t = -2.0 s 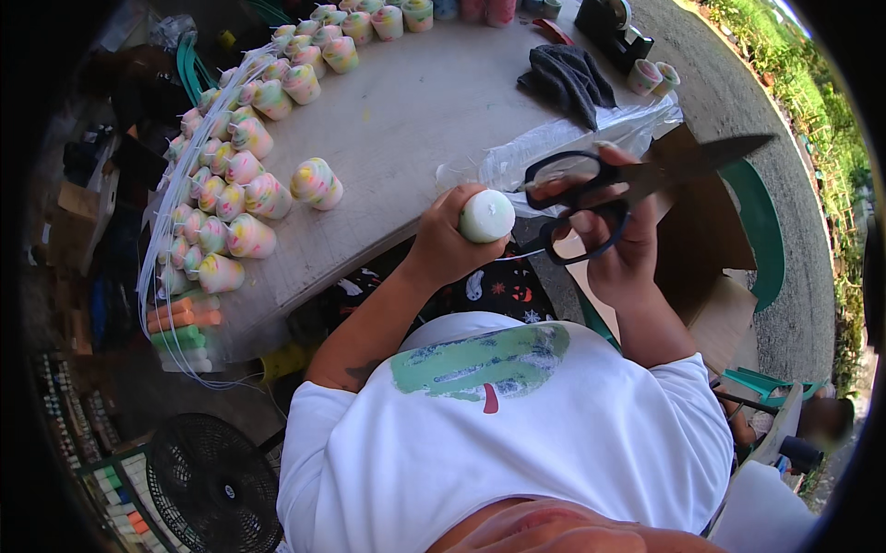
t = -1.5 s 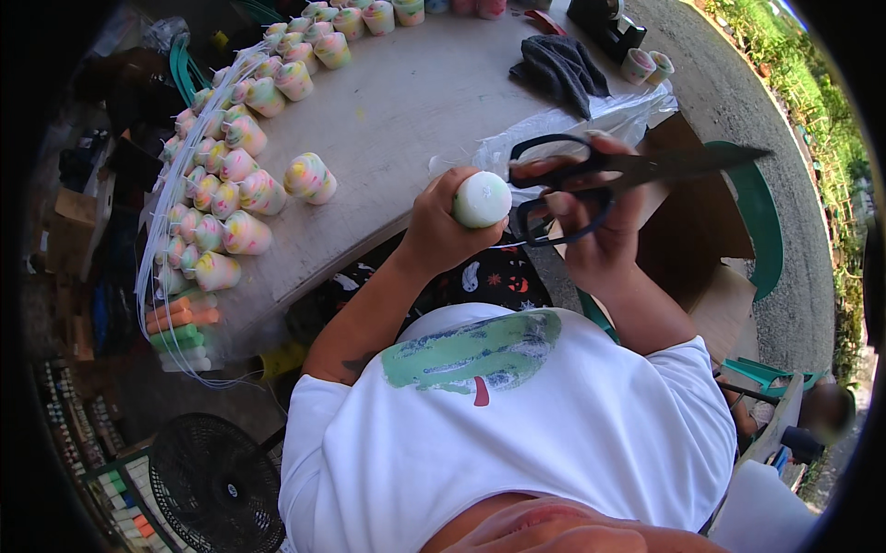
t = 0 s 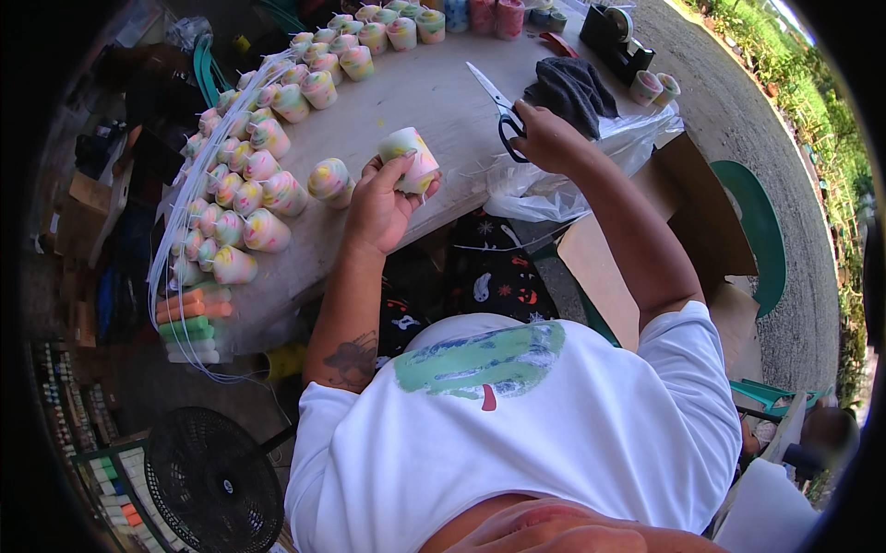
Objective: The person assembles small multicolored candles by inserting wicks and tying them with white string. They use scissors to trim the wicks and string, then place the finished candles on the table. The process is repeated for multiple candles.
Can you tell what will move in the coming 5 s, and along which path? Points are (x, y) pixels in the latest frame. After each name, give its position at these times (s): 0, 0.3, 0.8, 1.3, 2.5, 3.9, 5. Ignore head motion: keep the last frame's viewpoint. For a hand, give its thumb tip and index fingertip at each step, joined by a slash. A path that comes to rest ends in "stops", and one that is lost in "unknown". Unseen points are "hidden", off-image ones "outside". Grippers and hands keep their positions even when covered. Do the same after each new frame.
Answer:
multicolored swirl candle with greenish base: (408, 159) (420, 150) (323, 88) (307, 132) stops
multicolored swirl candle with pinkish base: (331, 182) (331, 182) (331, 182) (331, 182) (331, 182) (419, 183) (404, 179)
white wick string: (515, 249) (515, 249) (515, 249) (492, 236) (492, 254) (492, 217) (491, 225)
left hand: (403, 155)/(407, 148) (416, 168)/(395, 133) (330, 115)/(322, 93) (389, 251)/(370, 226) (454, 253)/(452, 246) (375, 168)/(425, 169) (390, 168)/(401, 164)
right hand: (508, 143)/(514, 123) (512, 138)/(505, 120) (592, 136)/(593, 126) (487, 263)/(483, 246) (500, 261)/(498, 254) (516, 235)/(518, 224) (512, 246)/(507, 235)

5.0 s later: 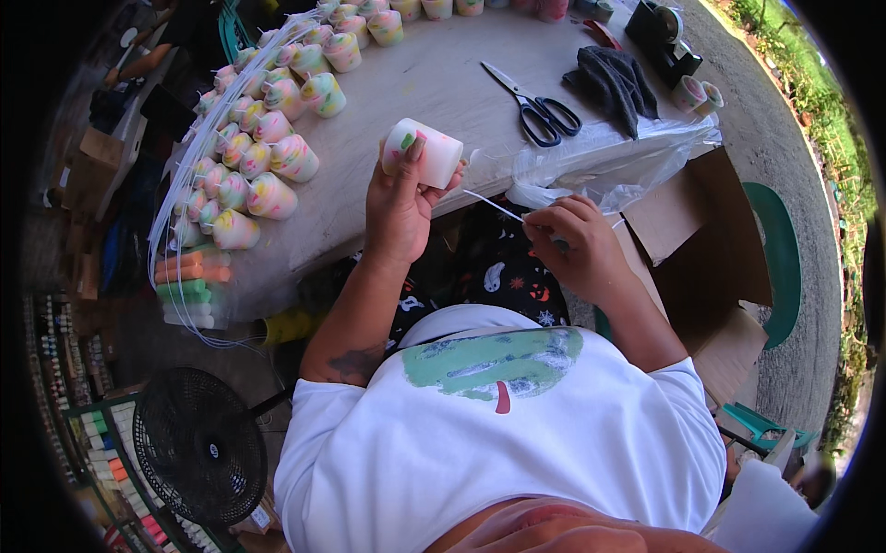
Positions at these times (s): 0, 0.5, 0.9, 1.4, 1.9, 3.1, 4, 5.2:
multicolored swirl candle with pinkish base: (422, 153) (381, 150) (407, 164) (358, 150) (351, 164) (445, 201) (390, 166) (393, 149)
white wick string: (512, 214) (510, 269) stops
thin metal rod: hidden hidden hidden (410, 189) (415, 217) (358, 186) (374, 186) (359, 157)
left hand: (408, 140)/(421, 137) (386, 148)/(366, 139) (430, 176)/(399, 136) (309, 130)/(368, 128) (301, 146)/(359, 142) (406, 181)/(415, 155) (380, 146)/(387, 122) (380, 130)/(365, 107)
right hand: (531, 239)/(528, 227) (543, 25)/(548, 24) (550, 12)/(549, 4) (584, 235)/(559, 216) (587, 249)/(564, 227) (504, 232)/(488, 255) (479, 236)/(478, 223) (466, 204)/(464, 211)

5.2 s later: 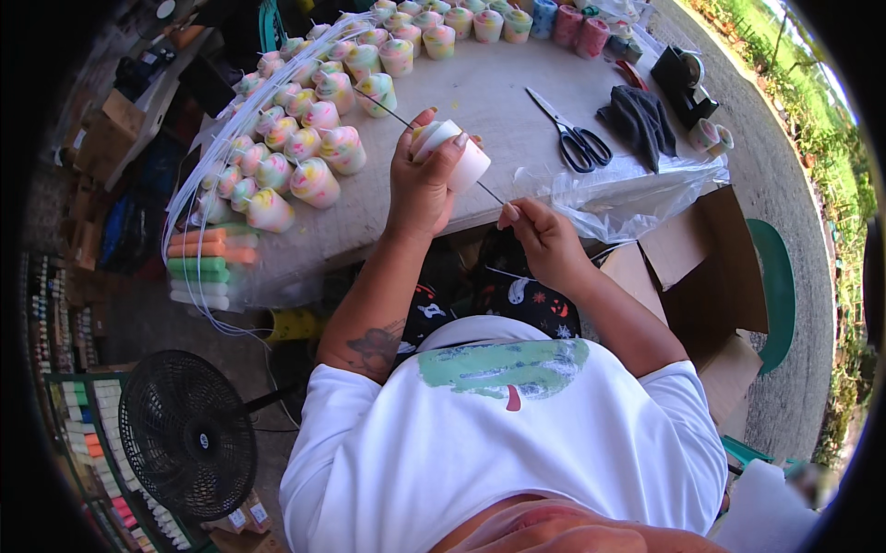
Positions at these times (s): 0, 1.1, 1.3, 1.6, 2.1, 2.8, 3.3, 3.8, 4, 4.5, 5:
multicolored swirl candle with pinkish base: (450, 155) (397, 143) (437, 156) (449, 152) (446, 173) (385, 196) (358, 197) (408, 185) (415, 195) (430, 194) (482, 188)
white wick string: (523, 276) (523, 276) (523, 276) (523, 276) (523, 276) (523, 276) (523, 276) (523, 276) (534, 279) (536, 261) (670, 194)
thin metal rod: (440, 152) (505, 132) (501, 126) stops
dark gray cloth: (638, 122) (638, 122) (632, 119) (616, 101) (529, 123) (537, 117) (501, 201) (654, 139) stops
left hand: (446, 134)/(427, 112) (355, 118)/(398, 116) (395, 128)/(441, 137) (412, 126)/(451, 134) (459, 165)/(392, 109) (388, 186)/(375, 110) (314, 172)/(366, 152) (372, 163)/(412, 156) (375, 168)/(412, 163) (393, 166)/(415, 164) (446, 152)/(465, 151)
right hand: (513, 215)/(507, 222) (569, 150)/(575, 142) (617, 97)/(632, 94) (609, 94)/(617, 93) (544, 109)/(528, 119) (534, 69)/(516, 86) (493, 240)/(481, 218) (551, 259)/(548, 235) (535, 289)/(530, 270) (545, 273)/(541, 263) (594, 244)/(594, 233)

